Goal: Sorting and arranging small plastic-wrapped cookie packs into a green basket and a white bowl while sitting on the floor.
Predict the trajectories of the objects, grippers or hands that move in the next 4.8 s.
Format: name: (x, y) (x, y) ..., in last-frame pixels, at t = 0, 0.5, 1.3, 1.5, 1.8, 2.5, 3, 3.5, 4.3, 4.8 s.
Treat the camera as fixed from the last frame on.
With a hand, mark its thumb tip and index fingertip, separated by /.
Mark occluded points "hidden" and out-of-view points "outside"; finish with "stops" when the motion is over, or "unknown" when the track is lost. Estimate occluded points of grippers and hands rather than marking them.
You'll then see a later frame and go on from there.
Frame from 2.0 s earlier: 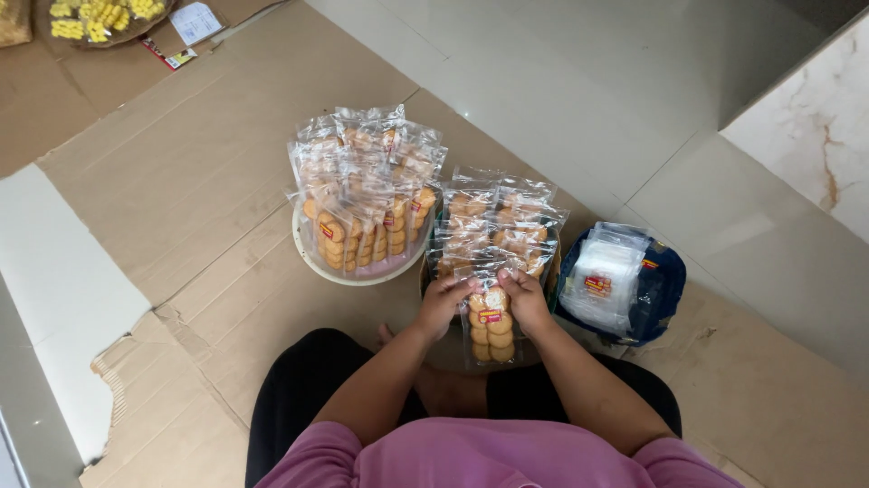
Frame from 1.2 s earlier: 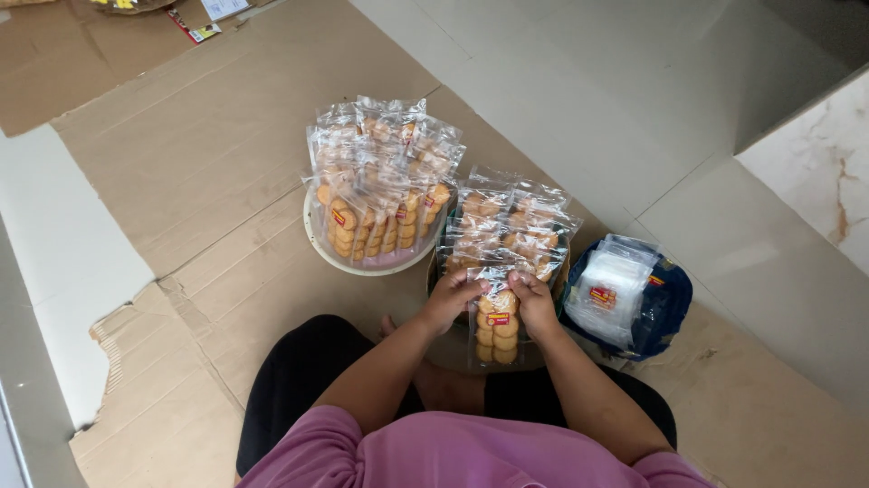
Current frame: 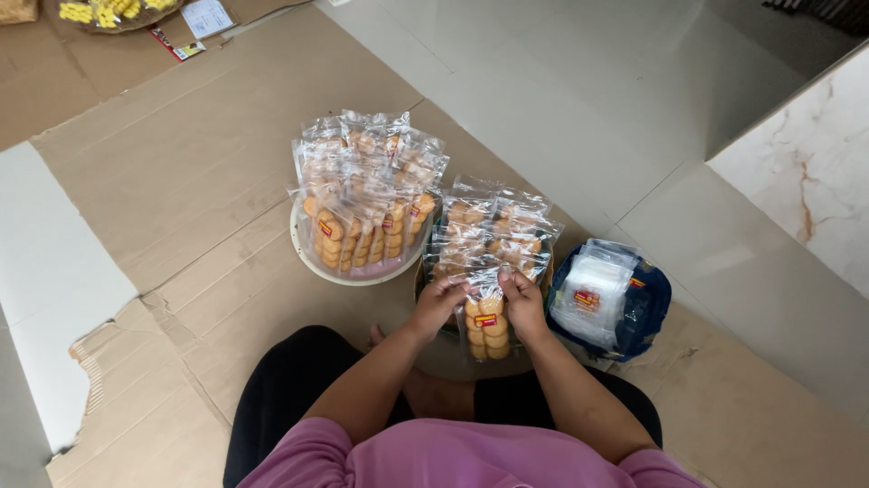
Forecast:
clear-wrapped cookie pack with red label: (486, 323) (483, 325) (487, 331) (483, 330) (469, 309) (478, 281) (485, 296) (486, 300) (480, 297) (480, 296)
left hand: (469, 283)/(469, 282) (473, 284)/(470, 283) (480, 297)/(477, 297) (477, 289)/(479, 290) (452, 267)/(457, 269) (468, 280)/(468, 277) (488, 301)/(486, 291) (486, 314)/(483, 295) (485, 299)/(480, 299) (483, 289)/(480, 289)
right hand: (504, 272)/(501, 290) (480, 281)/(486, 288) (479, 292)/(490, 297) (487, 283)/(487, 292) (465, 321)/(469, 300) (474, 299)/(484, 284) (500, 271)/(504, 264) (493, 278)/(522, 243) (497, 282)/(514, 250) (490, 281)/(498, 264)

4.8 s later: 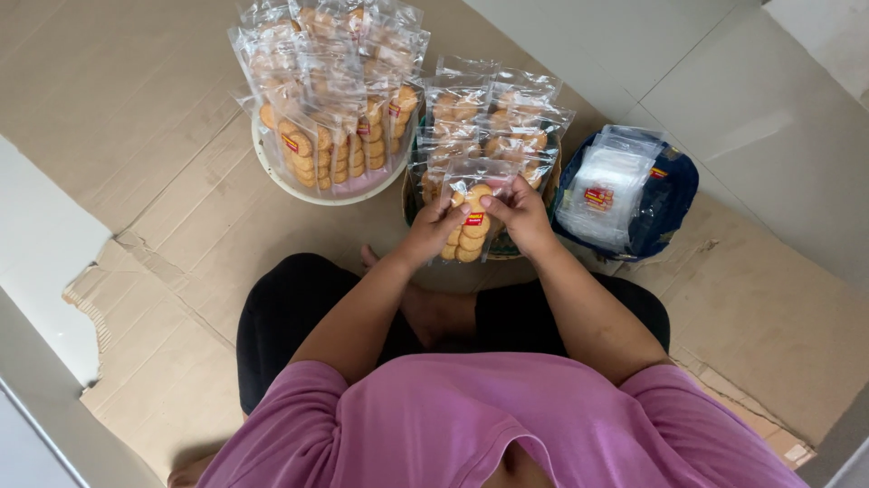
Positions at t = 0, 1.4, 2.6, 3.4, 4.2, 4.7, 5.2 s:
clear-wrapped cookie pack with red label: (297, 148) (296, 146) (295, 147) (258, 156) (464, 184) (437, 232) (458, 257)
left hand: (472, 209)/(470, 209) (321, 168)/(269, 144) (327, 184)/(277, 146) (256, 159)/(243, 154) (439, 218)/(432, 190) (431, 205)/(426, 197) (447, 211)/(447, 228)
right hand: (481, 199)/(489, 179) (538, 179)/(529, 181) (534, 187)/(554, 171) (485, 210)/(503, 186) (460, 223)/(468, 197) (450, 264)/(450, 250) (464, 216)/(467, 217)

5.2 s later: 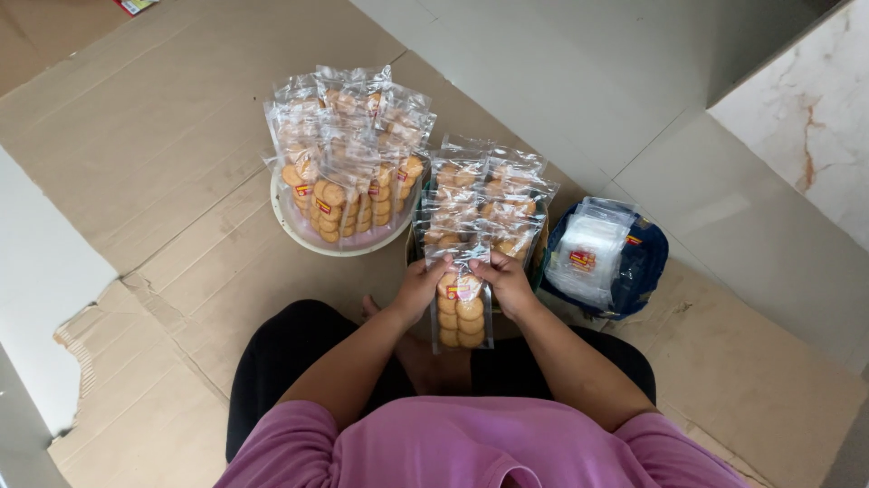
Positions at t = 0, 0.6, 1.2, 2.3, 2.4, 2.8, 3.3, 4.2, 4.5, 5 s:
left hand: (453, 256)/(452, 272) (465, 269)/(466, 264) (459, 268)/(463, 264) (446, 250)/(449, 256) (448, 250)/(448, 257) (453, 253)/(448, 263) (451, 255)/(448, 262) (462, 264)/(462, 268) stops
right hand: (468, 262)/(471, 263) (463, 268)/(468, 266) (466, 263)/(470, 269) (492, 248)/(489, 254) (491, 248)/(488, 255) (484, 251)/(483, 260) (488, 246)/(490, 257) (482, 252)/(482, 260) (467, 264)/(471, 264) (469, 266)/(474, 260)

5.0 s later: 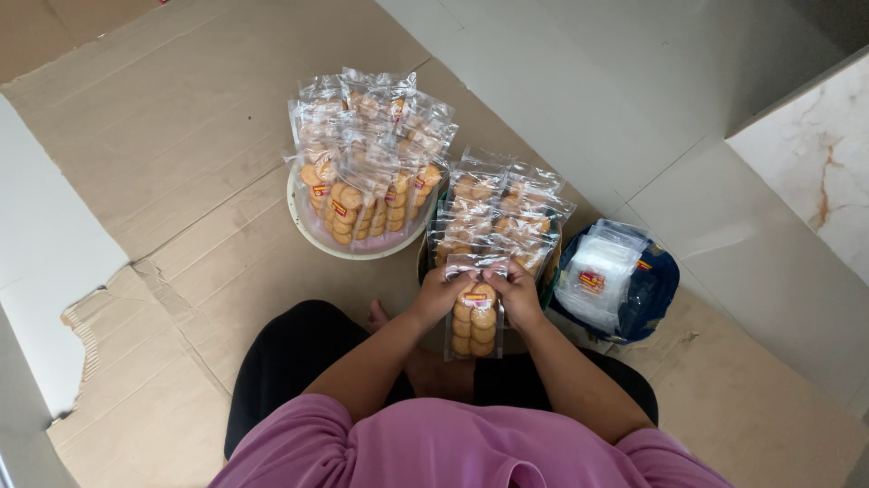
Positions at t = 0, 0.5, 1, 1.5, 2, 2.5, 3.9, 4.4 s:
clear-wrapped cookie pack with red label: (474, 312) (470, 318) (479, 316) (478, 311) (480, 297) stops
left hand: (476, 274)/(477, 273) (480, 279)/(479, 272) (481, 277)/(481, 269) (471, 264)/(474, 263) (464, 263)/(461, 265) stops
right hand: (482, 272)/(487, 267) (486, 276)/(488, 279) (497, 273)/(499, 280) (488, 273)/(492, 275) (494, 263)/(499, 269) (505, 254)/(503, 264) (502, 258)/(504, 269) (501, 261)/(503, 271)

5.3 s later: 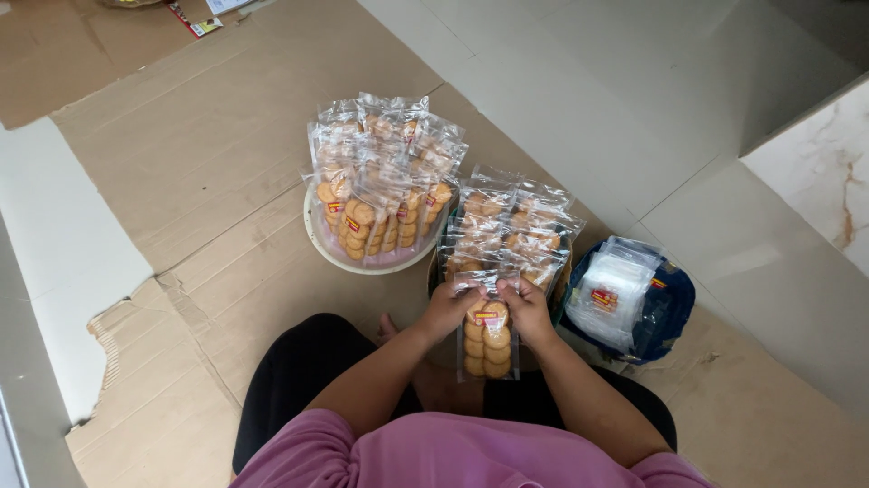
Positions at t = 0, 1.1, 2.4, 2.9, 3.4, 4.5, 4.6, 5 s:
clear-wrapped cookie pack with red label: (487, 329) (485, 327) (484, 320) (502, 302) (492, 283) (469, 275) stops
left hand: (488, 290)/(486, 288) (488, 285)/(488, 286) (480, 282)/(478, 282) (471, 273)/(472, 277) (434, 260)/(428, 242) (465, 275)/(444, 229) (459, 274)/(444, 231) (460, 290)/(447, 235)
right hand: (501, 281)/(500, 289) (509, 275)/(503, 290) (501, 280)/(503, 289) (524, 270)/(522, 283) (528, 264)/(521, 274) (480, 314)/(484, 298) (484, 308)/(490, 299) (497, 316)/(496, 303)

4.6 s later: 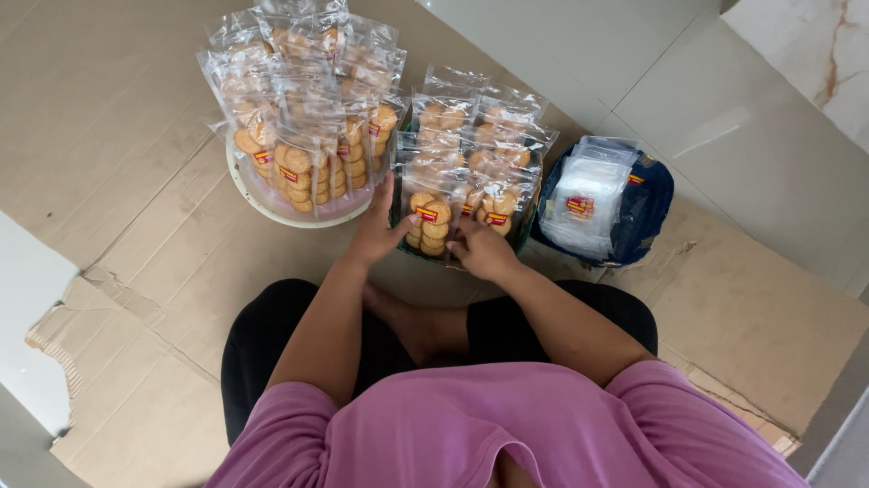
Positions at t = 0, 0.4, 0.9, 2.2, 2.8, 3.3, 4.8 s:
clear-wrapped cookie pack with red label: (293, 174) (293, 174) (293, 174) (351, 159) (423, 227) (425, 233) (435, 247)
left hand: (416, 216)/(391, 172) (420, 232)/(396, 175) (385, 210)/(384, 183) (390, 200)/(313, 144) (419, 228)/(415, 208) (430, 243)/(426, 215) (448, 239)/(440, 221)
right hand: (448, 247)/(454, 236) (464, 252)/(462, 238) (461, 254)/(463, 248) (471, 196)/(468, 178) (435, 215)/(470, 160) (444, 224)/(449, 193) (441, 228)/(456, 180)

